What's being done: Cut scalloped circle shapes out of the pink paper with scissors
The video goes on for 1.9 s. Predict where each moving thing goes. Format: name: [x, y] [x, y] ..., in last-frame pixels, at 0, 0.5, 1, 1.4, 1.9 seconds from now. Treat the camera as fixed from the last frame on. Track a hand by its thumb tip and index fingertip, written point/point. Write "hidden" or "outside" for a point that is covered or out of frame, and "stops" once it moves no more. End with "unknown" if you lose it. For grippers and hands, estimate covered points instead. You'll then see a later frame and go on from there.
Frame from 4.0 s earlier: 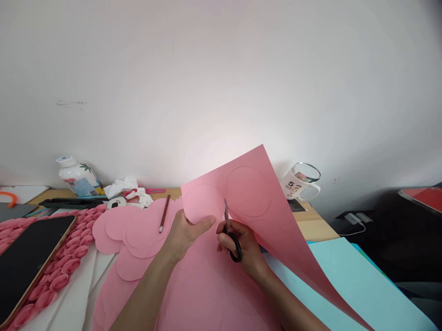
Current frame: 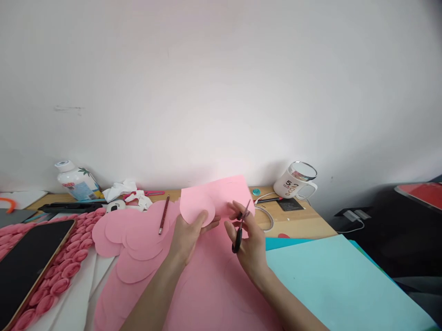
pink paper sheet with traced circles: [215, 198] [214, 192] [222, 196] [225, 198] [226, 197]
black-handled scissors: [240, 229] [229, 232] [225, 232] [229, 228] [230, 227]
left hand: [209, 210]/[211, 206] [202, 205]/[204, 200] [210, 210]/[212, 211] [214, 212]/[221, 218] [213, 213]/[218, 221]
right hand: [229, 221]/[233, 204] [219, 232]/[216, 231] [217, 233]/[216, 237] [221, 229]/[220, 235] [220, 230]/[222, 234]

